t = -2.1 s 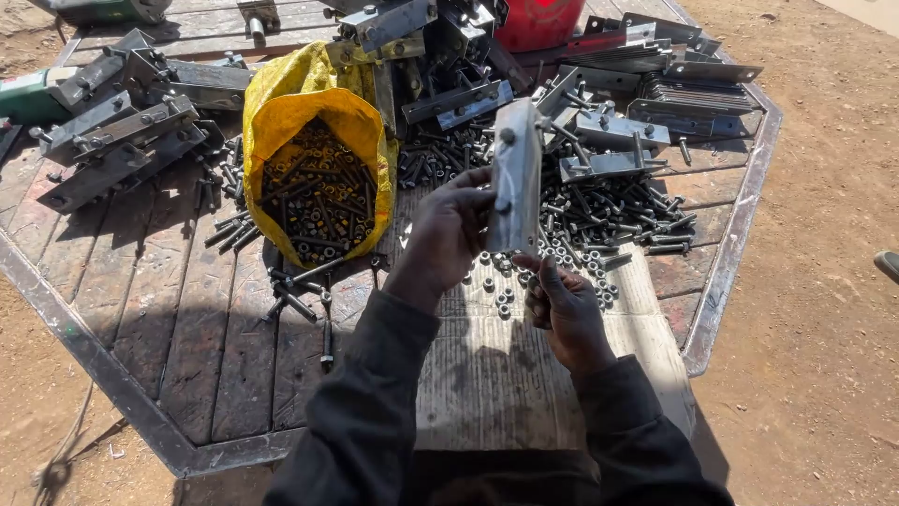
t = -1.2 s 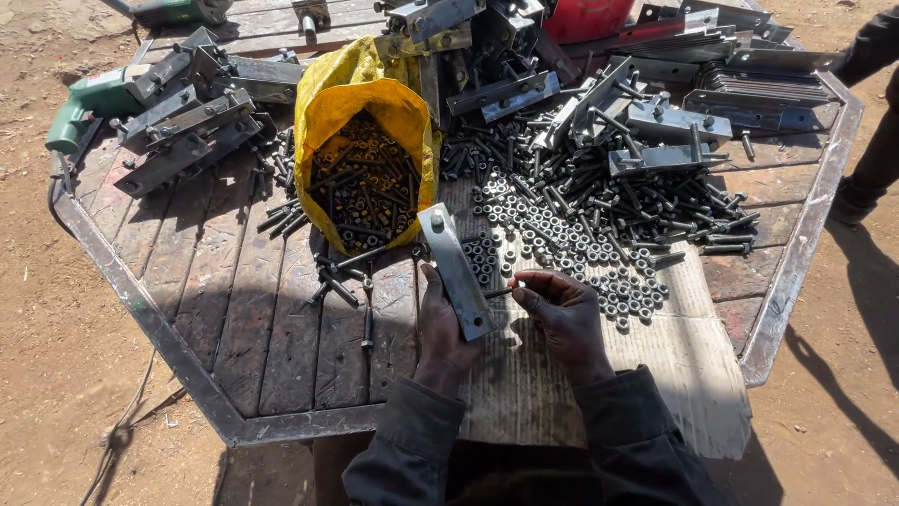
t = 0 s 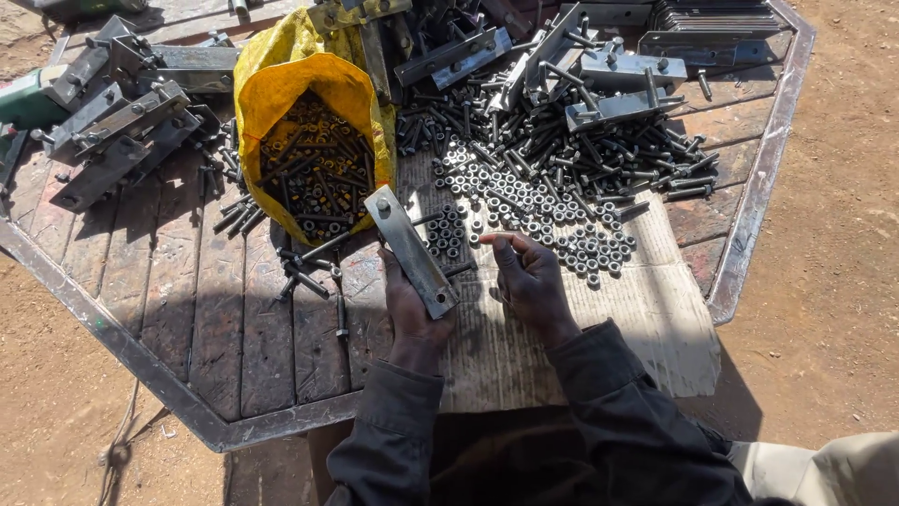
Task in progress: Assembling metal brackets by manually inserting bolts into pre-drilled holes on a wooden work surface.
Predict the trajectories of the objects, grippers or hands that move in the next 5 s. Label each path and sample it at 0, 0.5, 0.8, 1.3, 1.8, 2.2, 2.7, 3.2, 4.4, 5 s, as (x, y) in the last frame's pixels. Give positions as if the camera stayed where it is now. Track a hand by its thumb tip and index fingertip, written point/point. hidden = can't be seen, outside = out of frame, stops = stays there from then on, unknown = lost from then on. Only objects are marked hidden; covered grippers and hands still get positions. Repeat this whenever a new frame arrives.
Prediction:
steel angle bracket with bolts: (412, 252) (416, 251) (421, 254) (444, 267) (451, 283) (458, 290) (443, 286) (453, 290) stops
steel hex nut: (473, 266) (471, 267) (471, 274) (483, 294) (495, 313) (499, 318) (487, 309) (495, 314) (496, 314) (502, 320)
left hand: (384, 251)/(419, 245) (385, 248)/(423, 236) (391, 250)/(424, 237) (452, 262)/(437, 253) (403, 241)/(459, 240) (424, 245)/(467, 249) (410, 245)/(447, 243) (419, 247)/(460, 246) (418, 245)/(458, 245) (425, 246)/(470, 248)
right hand: (500, 238)/(482, 242) (488, 244)/(476, 267) (478, 254)/(473, 282) (515, 249)/(504, 230) (531, 231)/(500, 226) (521, 235)/(493, 235) (514, 259)/(507, 227) (514, 254)/(508, 223) (502, 243)/(491, 241) (493, 250)/(492, 238)

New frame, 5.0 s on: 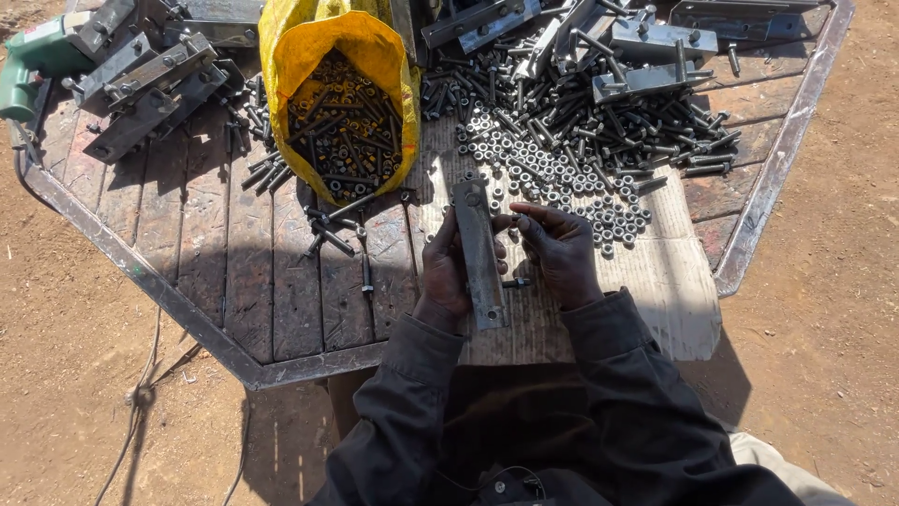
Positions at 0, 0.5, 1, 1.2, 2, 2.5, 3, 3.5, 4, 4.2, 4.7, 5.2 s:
steel angle bracket with bolts: (479, 253) (476, 252) (470, 254) (459, 253) (463, 254) (470, 243) (456, 254) (458, 214) (460, 151) stops
steel hex nut: (520, 282) (520, 283) (518, 286) (516, 279) (515, 286) (509, 275) (503, 263) (480, 275) (478, 180) (452, 197) (470, 204) (443, 201)
steel hex nut: hidden hidden hidden hidden hidden hidden hidden (515, 174) (491, 88) (491, 80) (488, 85) (481, 92)
left hand: (451, 210)/(493, 214) (450, 209)/(488, 213) (447, 213)/(480, 217) (435, 215)/(462, 217) (441, 216)/(469, 219) (480, 214)/(456, 206) (480, 230)/(452, 225) (463, 168)/(436, 133) (464, 109)/(455, 82) (460, 105)/(462, 79) (464, 103)/(455, 75) (464, 106)/(452, 75)
right hand: (516, 216)/(515, 205) (519, 214)/(511, 224) (553, 195)/(520, 203) (520, 210)/(505, 233) (517, 202)/(501, 225) (486, 243)/(484, 238) (538, 209)/(538, 204) (514, 172)/(518, 169) (484, 83)/(502, 93) (475, 81)/(497, 95) (486, 77)/(503, 81) (474, 88)/(478, 84)

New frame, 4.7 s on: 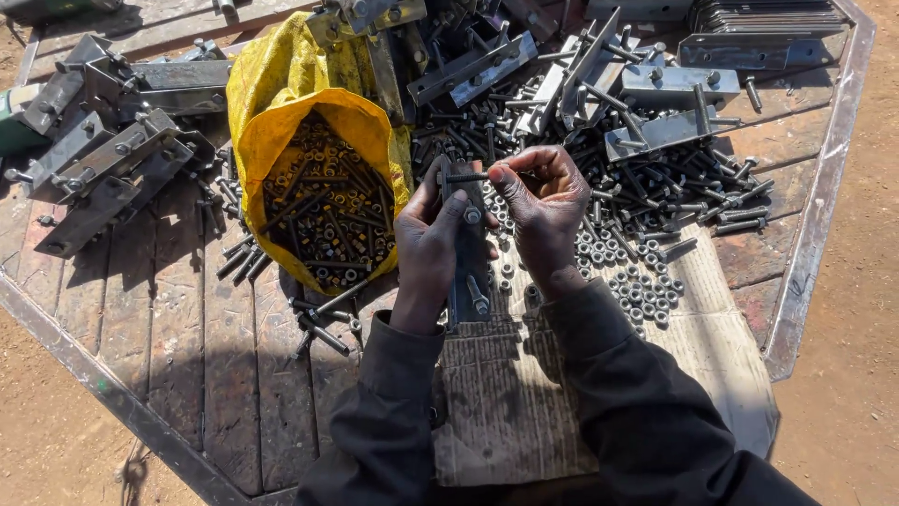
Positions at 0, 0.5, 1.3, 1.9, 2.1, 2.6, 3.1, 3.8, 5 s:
steel angle bracket with bolts: (466, 246) (463, 243) (451, 239) (453, 239) (451, 241) (453, 242) (450, 239) (449, 202) (372, 173)
steel hex nut: (480, 305) (448, 300) (441, 294) (442, 295) (440, 296) (440, 299) (434, 293) hidden hidden
steel hex nut: (494, 174) (485, 176) (468, 173) (469, 173) (467, 173) (469, 177) (464, 175) hidden hidden
left hand: (466, 193)/(453, 156) (466, 192)/(450, 155) (446, 199)/(435, 160) (446, 200)/(435, 160) (448, 200)/(437, 160) (447, 198)/(437, 163) (447, 202)/(436, 162) (433, 175)/(394, 155) (343, 174)/(352, 165)
right hand: (491, 167)/(511, 167) (477, 174)/(480, 167) (481, 166)/(472, 194) (481, 167)/(475, 202) (490, 161)/(479, 190) (480, 161)/(470, 160) (487, 157)/(485, 199) (453, 217)/(468, 235) (439, 219)/(443, 221)

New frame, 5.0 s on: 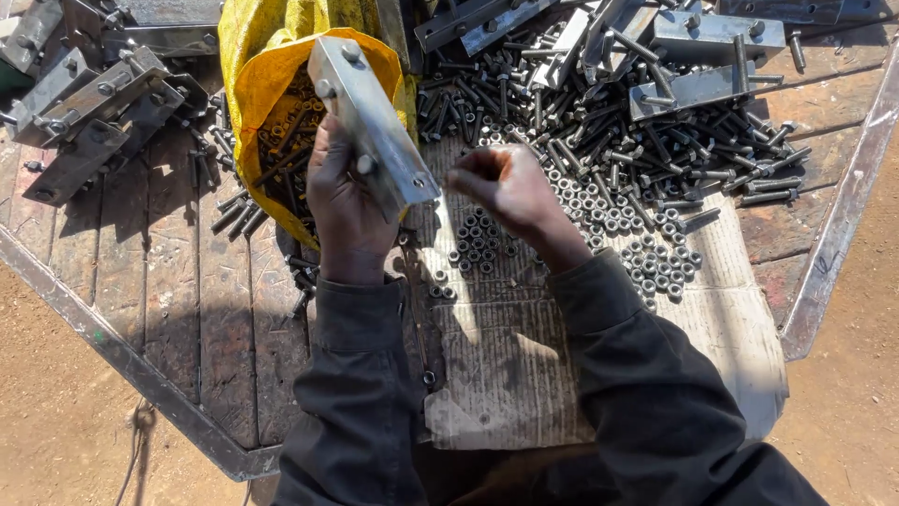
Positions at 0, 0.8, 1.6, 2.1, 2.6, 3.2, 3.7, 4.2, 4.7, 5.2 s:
steel angle bracket with bolts: (372, 124) (270, 104) (306, 137) (347, 138) (351, 127) (344, 133) (330, 121) (362, 144) (338, 154) (336, 156)
dark hex bolt: hidden hidden (457, 83) (413, 145) (433, 121) (390, 149) (405, 193) (420, 196) (384, 181) (382, 181)
steel hex nut: hidden (359, 127) (392, 163) hidden hidden hidden hidden (414, 121) hidden hidden
steel hex nut: hidden hidden (337, 91) hidden hidden hidden (332, 73) (356, 78) (296, 84) (287, 85)
left hand: (340, 124)/(351, 115) (260, 141)/(253, 114) (308, 148)/(312, 118) (325, 126)/(336, 124) (317, 137)/(329, 115) (317, 152)/(310, 146) (337, 104)/(315, 91) (398, 117)/(379, 136) (336, 143)/(357, 147) (333, 140)/(338, 124)
right hand: (444, 177)/(448, 181) (482, 144)/(485, 141) (453, 102)/(470, 66) (405, 152)/(408, 114) (427, 123)/(437, 88) (392, 166)/(375, 150) (382, 226)/(388, 152) (394, 160)/(404, 166) (437, 101)/(421, 123) (395, 153)/(400, 151)

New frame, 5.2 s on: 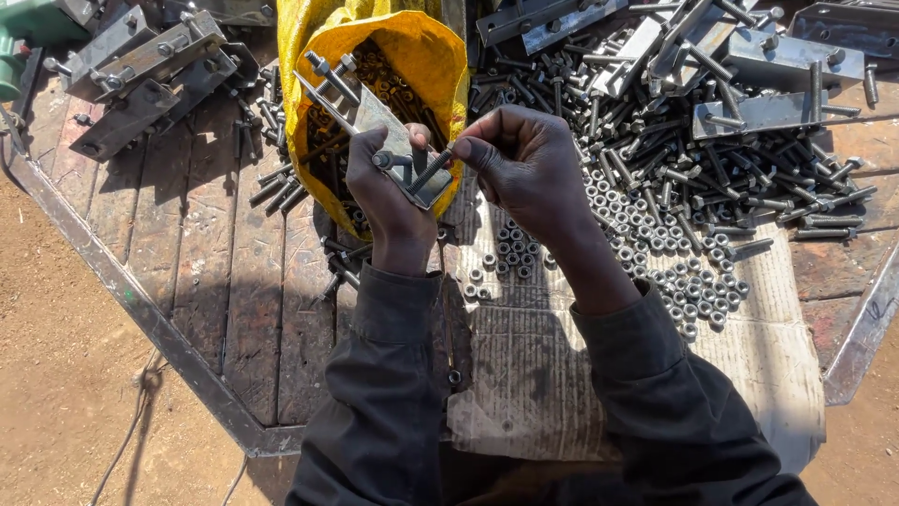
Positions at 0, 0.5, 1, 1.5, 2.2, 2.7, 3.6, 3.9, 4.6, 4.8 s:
steel angle bracket with bolts: (386, 141) (386, 128) (394, 133) (398, 134) (387, 129) (413, 118) (386, 123) stops
dark hex bolt: (428, 171) (436, 178) (442, 183) (444, 181) (436, 177) (451, 189) (434, 181) stops
steel hex nut: (348, 63) (361, 53) (373, 55) (374, 59) (357, 51) (407, 40) (363, 48) stops
steel hex nut: (457, 149) (459, 162) (466, 168) (468, 165) (463, 160) (473, 179) (455, 166) stops
left hand: (388, 125)/(391, 109) (394, 128)/(386, 114) (411, 135)/(407, 113) (412, 141)/(413, 123) (406, 132)/(393, 98) (420, 139)/(406, 93) (404, 136)/(386, 86) (407, 137)/(395, 90) (410, 140)/(399, 96) (406, 135)/(401, 103)
right hand: (454, 144)/(458, 143) (446, 149)/(454, 166) (460, 130)/(472, 192) (458, 132)/(463, 163) (460, 136)/(457, 173) (464, 158)/(486, 197) (450, 166)/(444, 157) (455, 176)/(450, 159) stops

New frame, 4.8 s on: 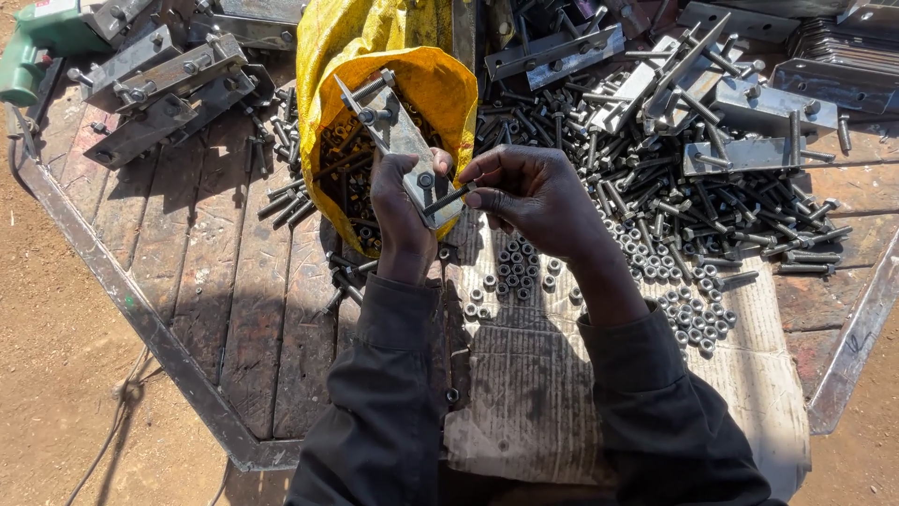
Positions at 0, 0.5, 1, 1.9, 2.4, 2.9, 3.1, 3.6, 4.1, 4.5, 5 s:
steel angle bracket with bolts: (400, 146) (415, 147) (413, 149) (415, 147) (404, 151) (403, 150) (408, 147) (401, 148) (396, 149) (153, 211) (162, 170)
left hand: (418, 157)/(415, 128) (424, 160)/(413, 120) (424, 162)/(419, 132) (425, 162)/(420, 121) (420, 162)/(413, 129) (418, 157)/(407, 117) (418, 163)/(400, 119) (411, 160)/(396, 122) (415, 156)/(406, 120) (194, 178)/(171, 205) (355, 211)/(360, 201)
right hand: (466, 199)/(464, 181) (466, 158)/(476, 211) (464, 171)/(468, 186) (481, 150)/(484, 212) (467, 200)/(475, 111) (461, 199)/(476, 117) (468, 164)/(478, 140) (459, 181)/(472, 136) (471, 159)/(476, 162) (486, 161)/(489, 171) (517, 141)/(525, 158)

